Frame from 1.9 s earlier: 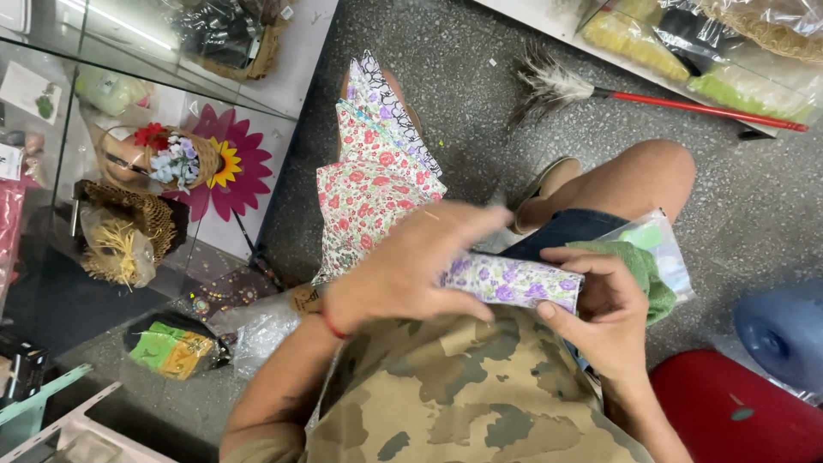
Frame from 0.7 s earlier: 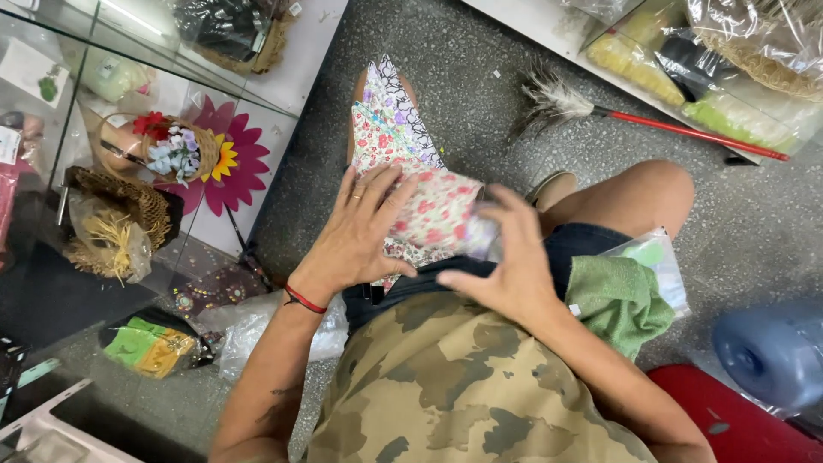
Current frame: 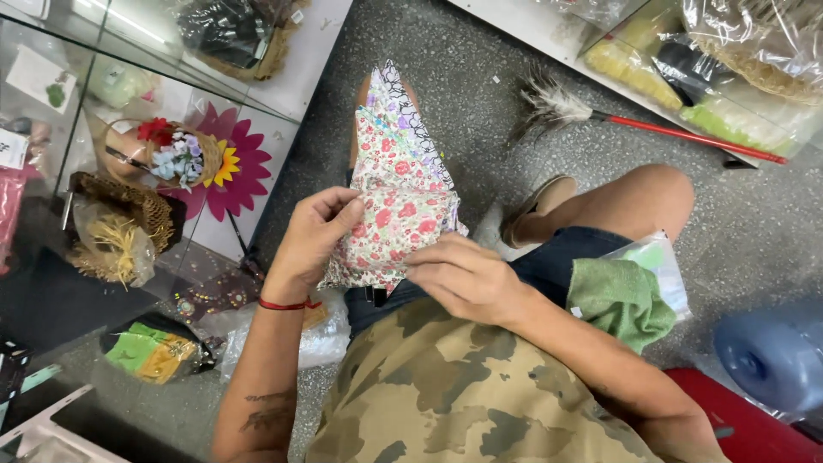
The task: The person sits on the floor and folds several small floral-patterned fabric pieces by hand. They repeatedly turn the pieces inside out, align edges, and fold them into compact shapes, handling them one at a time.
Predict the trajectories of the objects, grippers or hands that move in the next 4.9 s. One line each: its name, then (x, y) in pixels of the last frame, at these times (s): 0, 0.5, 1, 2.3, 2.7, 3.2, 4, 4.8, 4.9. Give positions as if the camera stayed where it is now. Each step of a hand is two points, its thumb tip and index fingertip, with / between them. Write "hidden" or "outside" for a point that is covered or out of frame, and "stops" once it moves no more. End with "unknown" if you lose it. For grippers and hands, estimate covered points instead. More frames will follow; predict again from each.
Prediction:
purple floral fabric piece: hidden hidden hidden hidden (379, 190) (334, 225) (323, 225) stops
red rose-print fabric piece: (399, 225) (380, 218) (380, 214) (408, 231) (421, 214) (400, 229) (385, 228) (276, 211) (276, 213)
green and red floral fabric piece: (360, 268) (360, 268) (360, 268) (360, 268) (360, 268) (360, 268) (360, 268) (360, 268) (362, 231)
left hand: (364, 203)/(369, 196) (347, 207)/(346, 191) (342, 216)/(346, 199) (386, 202)/(388, 212) (397, 249)/(384, 241) (396, 254)/(390, 264) (393, 242)/(383, 253) (265, 211)/(264, 218) (267, 208)/(266, 216)
right hand: (411, 274)/(405, 280) (413, 254)/(432, 206) (416, 247)/(437, 207) (423, 268)/(422, 268) (453, 235)/(444, 241) (420, 279)/(429, 284) (413, 280)/(400, 280) (416, 246)/(431, 196) (414, 249)/(425, 203)

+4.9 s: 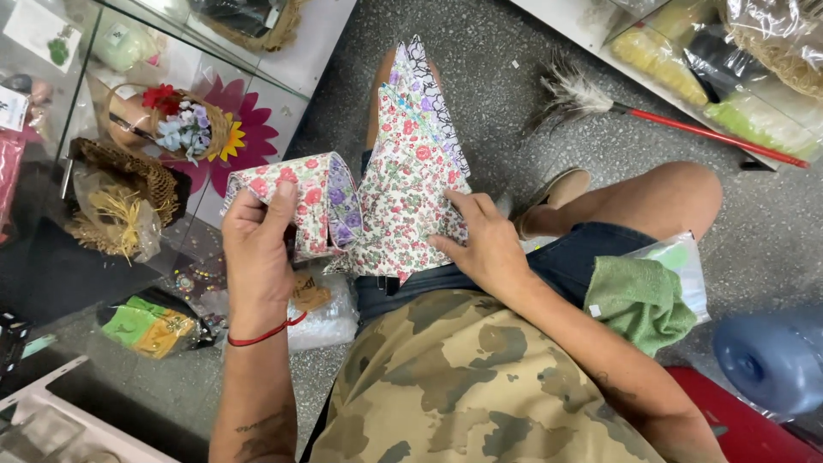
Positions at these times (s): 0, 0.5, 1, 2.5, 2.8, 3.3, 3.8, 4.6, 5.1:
purple floral fabric piece: (341, 206) (383, 245) (351, 204) (382, 220) stops
red rose-print fabric piece: (296, 195) (350, 223) (413, 240) (424, 215) stops
green and red floral fabric piece: (401, 221) (485, 198) (526, 225) (509, 269) (504, 260) (545, 246) (556, 242) (556, 241) (535, 279)
left hand: (285, 190)/(283, 198) (354, 202)/(353, 204) (404, 222)/(383, 215) (476, 219)/(495, 177) (459, 214)/(511, 205) (506, 232)/(540, 209) (523, 250)/(552, 224) (504, 236)/(536, 202) (525, 273)/(509, 270)
right hand: (433, 239)/(448, 192) (535, 213)/(539, 201) (586, 236)/(571, 228) (568, 251)/(572, 251) (538, 271)/(547, 243) (539, 234)/(549, 224) (535, 227)/(540, 222) (540, 244)/(562, 231) (533, 277)/(559, 226)

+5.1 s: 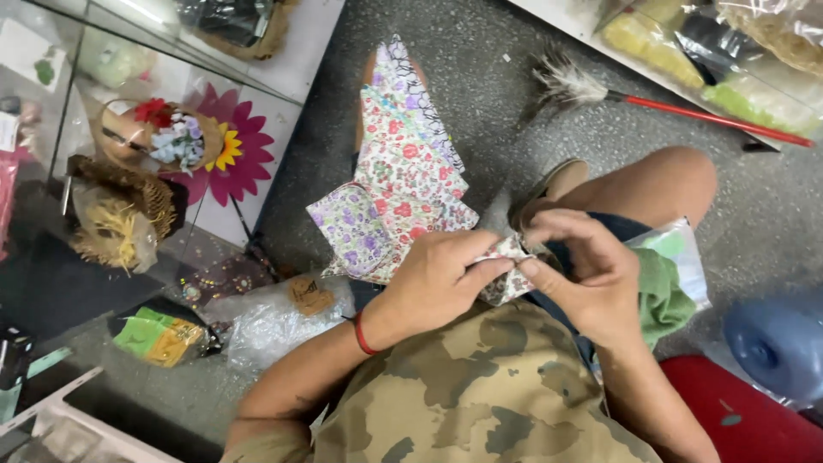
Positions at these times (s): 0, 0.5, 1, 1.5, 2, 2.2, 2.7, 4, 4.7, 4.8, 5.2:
purple floral fabric piece: (350, 228) (350, 228) (347, 213) (440, 219) (448, 251) (382, 196) (377, 185) (418, 200) (447, 192) (449, 201) (428, 177)
red rose-print fabric piece: (405, 219) (405, 219) (405, 226) (400, 203) (410, 209) (426, 215) (433, 207) (481, 220) (509, 217) stops
green and red floral fabric piece: (505, 270) (538, 259) (492, 248) (506, 266) (523, 255) (512, 253) (490, 240) (526, 239) (568, 222) (571, 219) (455, 203)
left hand: (508, 266)/(493, 264) (425, 212)/(417, 193) (416, 239)/(408, 235) (416, 209)/(412, 207) (441, 218)/(435, 187) (453, 232)/(443, 202) (436, 226)/(424, 209) (483, 215)/(463, 234) (516, 262)/(495, 240) (510, 263)/(511, 243) (470, 231)/(433, 187)
right hand: (518, 270)/(541, 217) (589, 254)/(604, 200) (546, 257)/(560, 222) (567, 314)/(555, 308) (571, 289)/(557, 312) (546, 286)/(536, 305) (534, 259)/(555, 188) (492, 257)/(510, 223) (525, 232)/(536, 211) (524, 229)/(540, 210) (522, 237)/(536, 211)

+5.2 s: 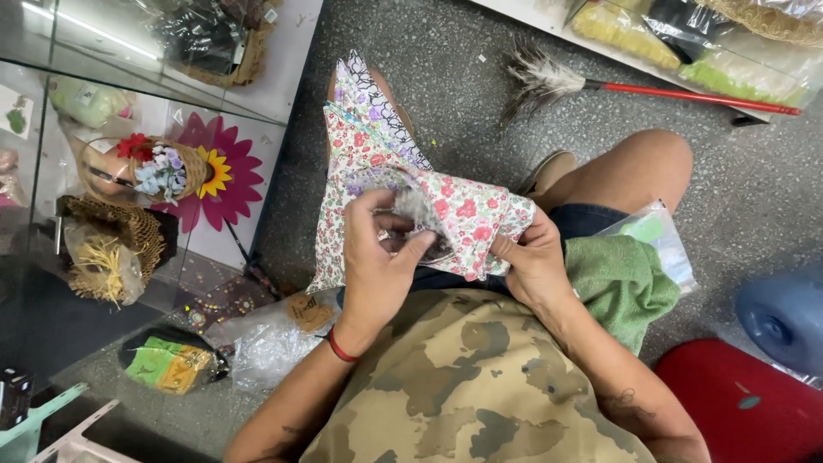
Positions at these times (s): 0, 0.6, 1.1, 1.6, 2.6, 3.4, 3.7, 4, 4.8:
purple floral fabric piece: (370, 186) (354, 201) (352, 204) (358, 211) hidden hidden hidden hidden (428, 245)
red rose-print fabric piece: (465, 216) (431, 216) (427, 218) (435, 226) (422, 218) (417, 217) (421, 224) (422, 223) (394, 233)
green and red floral fabric piece: (414, 208) (381, 205) (376, 208) (382, 217) (354, 220) (372, 219) (375, 219) (369, 217) (333, 234)
left hand: (429, 235)/(389, 195) (394, 233)/(396, 215) (407, 223)/(404, 246) (434, 224)/(420, 237) (381, 237)/(395, 226) (363, 194)/(375, 216) (382, 223)/(413, 208) (398, 250)/(422, 205) (368, 286)/(367, 209)
right hand: (484, 236)/(497, 208) (469, 236)/(488, 223) (459, 238)/(472, 233) (480, 234)/(505, 222) (466, 244)/(464, 230) (457, 250)/(463, 246) (456, 250)/(462, 248) (460, 258)/(479, 233) (429, 253)/(440, 256)

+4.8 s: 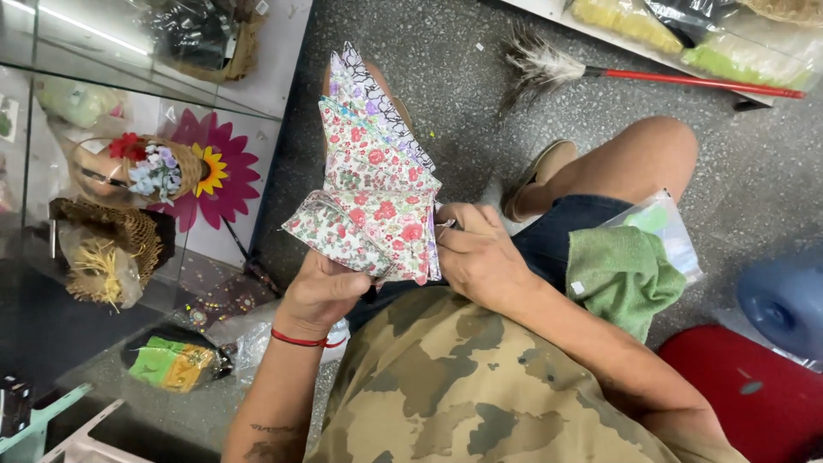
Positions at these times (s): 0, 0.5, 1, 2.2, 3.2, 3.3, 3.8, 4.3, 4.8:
purple floral fabric piece: (432, 244) (343, 220) (292, 215) (276, 216) (303, 235) stops
red rose-print fabric piece: (396, 229) (298, 214) (237, 211) (367, 224) (327, 211) stops
green and red floral fabric piece: (334, 234) (230, 213) (172, 233) (306, 209) (311, 219) stops
green and red floral fabric piece: (342, 244) (342, 244) (352, 229) (517, 241) (521, 234) (482, 218) (643, 330) (663, 347) (668, 318)
left hand: (371, 287)/(368, 207) (297, 226)/(270, 179) (220, 225)/(184, 205) (347, 220)/(330, 182) (400, 195)/(370, 129) (356, 171)/(356, 162) (497, 294)/(509, 303) (542, 288)/(552, 273) (554, 264)/(511, 284)
right hand: (433, 251)/(444, 254) (425, 238)/(422, 209) (396, 234)/(412, 186) (573, 276)/(594, 264) (581, 319)/(609, 231) (545, 315)/(558, 244) (634, 231)/(641, 206) (607, 252)/(616, 217) (613, 224)/(631, 209)

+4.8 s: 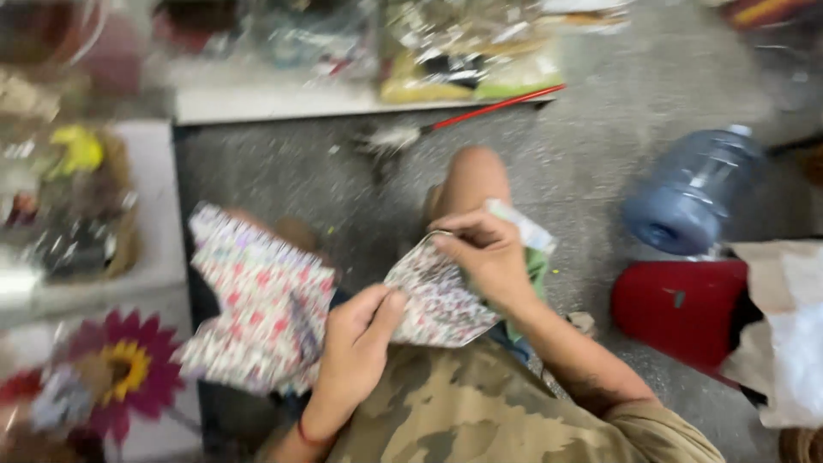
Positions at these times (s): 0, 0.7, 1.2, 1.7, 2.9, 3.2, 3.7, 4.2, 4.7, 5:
purple floral fabric piece: (218, 378) (218, 378) (218, 378) (218, 378) (218, 378) (218, 378) (218, 378) (202, 377) (186, 376) (196, 381)
red rose-print fabric piece: (257, 337) (257, 337) (257, 337) (257, 337) (257, 337) (257, 337) (257, 337) (278, 335) (287, 333) (294, 328)
green and red floral fabric piece: (435, 296) (400, 295) (381, 298) (381, 290) (363, 294) (373, 288) (389, 277) (380, 275) (366, 295) (355, 299)
left hand: (399, 294)/(376, 325) (387, 284)/(394, 291) (362, 276)/(370, 282) (354, 276)/(362, 280) (390, 323)/(397, 324) (379, 320)/(383, 328) (388, 307)/(388, 316) (222, 359)/(181, 383) (235, 359)/(191, 394) (279, 345)/(261, 345)
right hand: (434, 243)/(439, 227) (419, 299)/(426, 301) (386, 300)/(384, 305) (400, 305)/(395, 298) (394, 319)/(393, 302) (396, 316)/(415, 309) (422, 303)/(422, 303) (429, 262)/(428, 255) (404, 283)/(400, 277) (385, 293)/(380, 288)

